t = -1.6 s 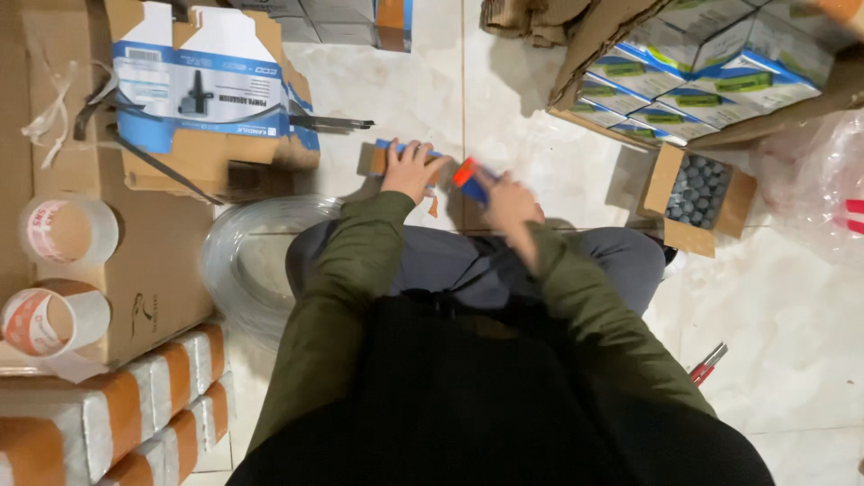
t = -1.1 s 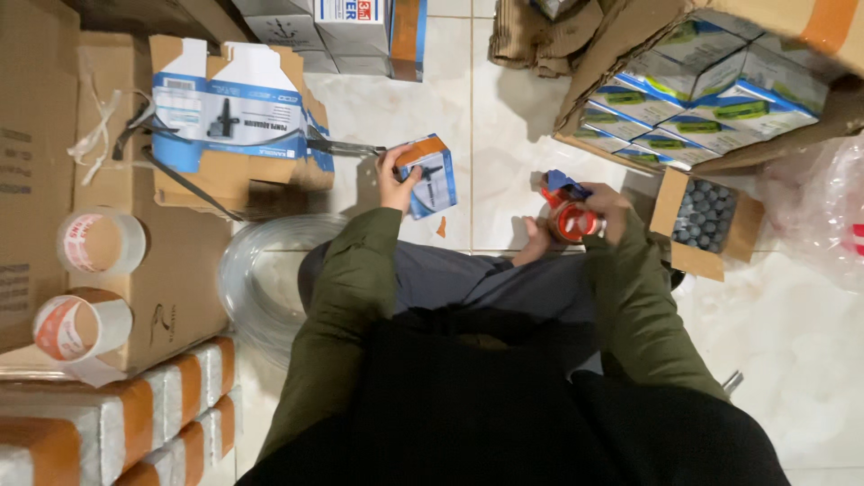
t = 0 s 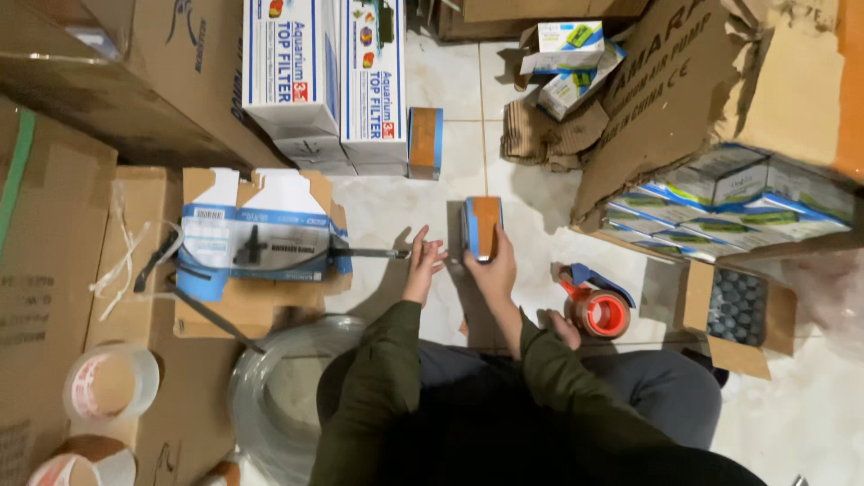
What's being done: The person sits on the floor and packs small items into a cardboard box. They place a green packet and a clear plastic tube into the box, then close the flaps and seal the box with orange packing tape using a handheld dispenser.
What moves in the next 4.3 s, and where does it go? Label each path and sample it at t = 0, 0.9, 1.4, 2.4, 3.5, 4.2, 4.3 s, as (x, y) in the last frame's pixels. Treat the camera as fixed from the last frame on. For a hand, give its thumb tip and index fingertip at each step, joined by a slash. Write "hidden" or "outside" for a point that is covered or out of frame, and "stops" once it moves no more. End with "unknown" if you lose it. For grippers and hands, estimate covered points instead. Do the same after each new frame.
small blue box sealed with orange tape: (483, 227) (464, 140) (467, 169) stops
blue and white folding cardboard box: (254, 240) (254, 240) (248, 236) (555, 403) (539, 405) (562, 426) (555, 335)
left hand: (436, 243)/(428, 228) (453, 266)/(457, 255) (353, 243)/(321, 209) (461, 360)/(485, 340) (517, 405)/(512, 359) (541, 479)/(558, 447) (501, 415)/(505, 388)
right hand: (465, 257)/(498, 223) (455, 184)/(465, 143) (498, 386)/(488, 369) (616, 458)/(591, 351) (551, 416)/(558, 380) (549, 393)/(553, 385) (533, 359)/(545, 348)

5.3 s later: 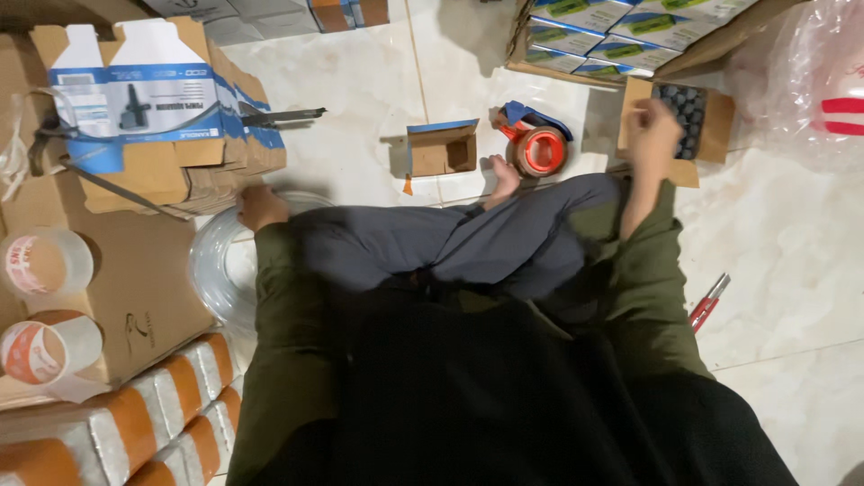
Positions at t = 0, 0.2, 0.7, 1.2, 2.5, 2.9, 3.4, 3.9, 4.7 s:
length of clear plastic tube: hidden hidden (289, 179) (275, 194) (406, 167) (435, 190) (502, 178) (481, 198) (448, 193)
left hand: (281, 197)/(272, 190) (274, 195)/(278, 200) (262, 189)/(265, 186) (260, 184)/(267, 184) (372, 218)/(381, 209) (403, 209)/(393, 215) (470, 221)/(477, 208) (447, 199)/(466, 211) (452, 204)/(447, 182)
right hand: (624, 119)/(629, 106) (653, 143)/(671, 133) (633, 142)/(646, 129) (631, 144)/(649, 138) (515, 193)/(498, 202) (444, 199)/(437, 199) (500, 187)/(497, 162) (518, 194)/(481, 221) (433, 233)/(443, 203)

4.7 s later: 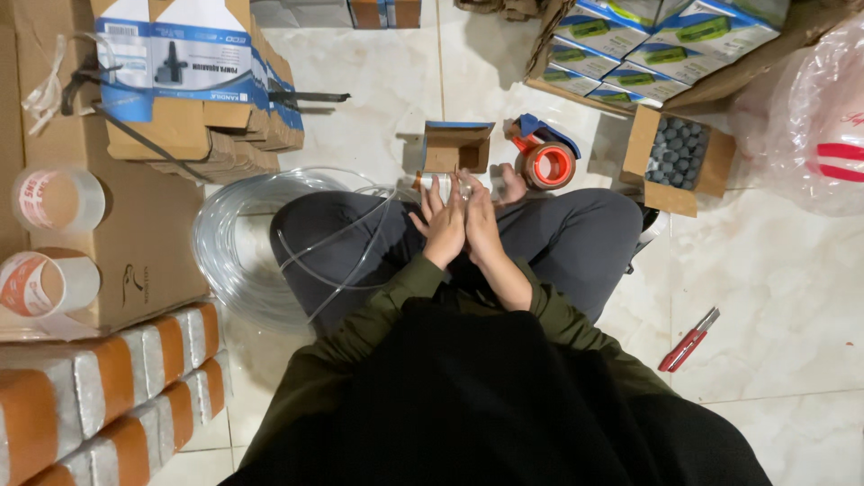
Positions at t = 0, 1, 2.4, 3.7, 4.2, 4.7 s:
blue and white folding cardboard box: (456, 149) (456, 149) (446, 161) (447, 164) (446, 161) (451, 152)
length of clear plastic tube: (459, 186) (439, 164) hidden hidden hidden (443, 158)
left hand: (462, 199)/(459, 178) (317, 187)/(290, 169) (427, 176)/(437, 162) (424, 174)/(437, 153) (422, 165)/(424, 155) (424, 171)/(424, 158)
right hand: (441, 221)/(454, 195) (421, 178)/(442, 173) (445, 178)/(449, 164) (452, 174)/(455, 182) (450, 168)/(451, 172) (584, 42)/(597, 10)

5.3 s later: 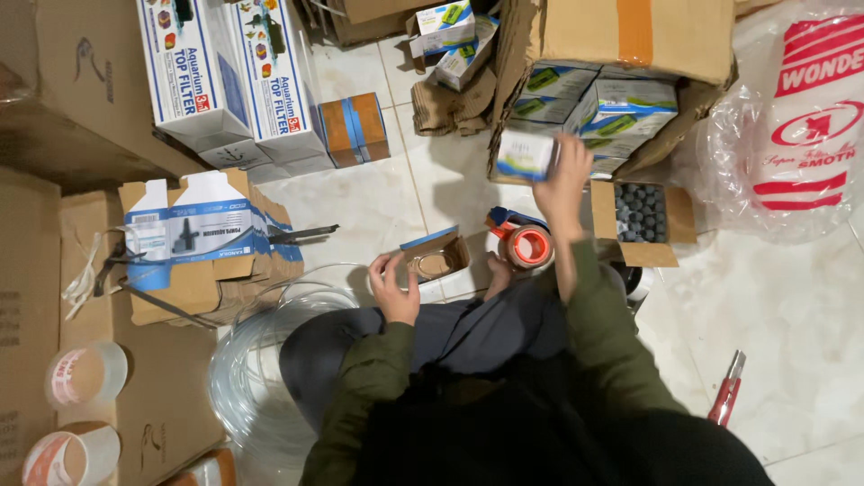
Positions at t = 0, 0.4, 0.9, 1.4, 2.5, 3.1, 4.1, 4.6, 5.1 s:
blue and white folding cardboard box: (435, 258) (431, 300) stops
white, blue and green air pump carton: (528, 154) (479, 305) (461, 312) (444, 323) (438, 325) (442, 298) (411, 269) (408, 266) (375, 262)
green packet (air pump): hidden hidden hidden (473, 339) (472, 332) hidden hidden hidden (451, 274)
left hand: (414, 274)/(404, 260) (474, 357)/(460, 249) (450, 337)/(446, 267) (447, 344)/(434, 278) (441, 351)/(436, 290) (449, 341)/(423, 265) (438, 296)/(364, 270) (423, 288)/(354, 261) (369, 277)/(315, 272)
right hand: (531, 185)/(551, 146) (499, 321)/(476, 267) (465, 331)/(496, 303) (491, 344)/(511, 332) (452, 327)/(447, 280) (497, 287)/(454, 248) (449, 279)/(437, 270) (448, 292)/(443, 266) (460, 281)/(442, 252)

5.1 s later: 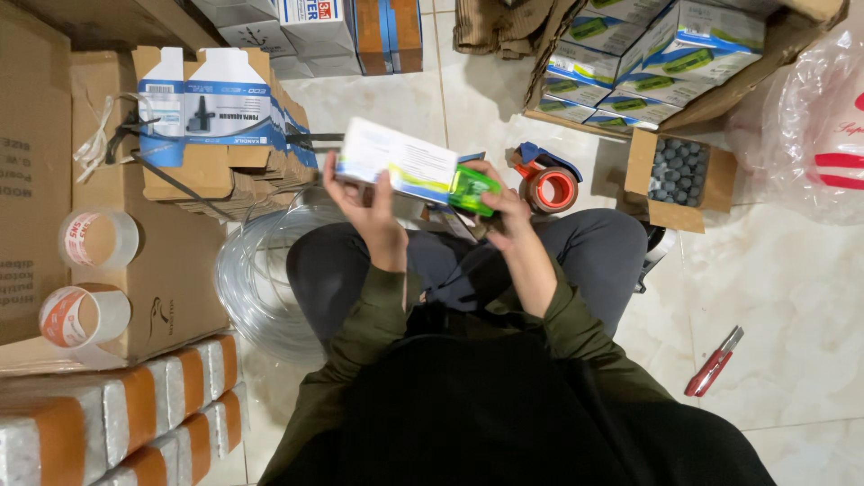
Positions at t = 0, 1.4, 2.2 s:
white, blue and green air pump carton: (397, 162) (400, 203) (401, 200)
green packet (air pump): (474, 190) (443, 189) (435, 184)
left hand: (388, 175)/(332, 164) (364, 191)/(379, 182) (367, 193)/(382, 184)
right hand: (482, 198)/(467, 166) (444, 196)/(437, 179) (447, 198)/(447, 201)

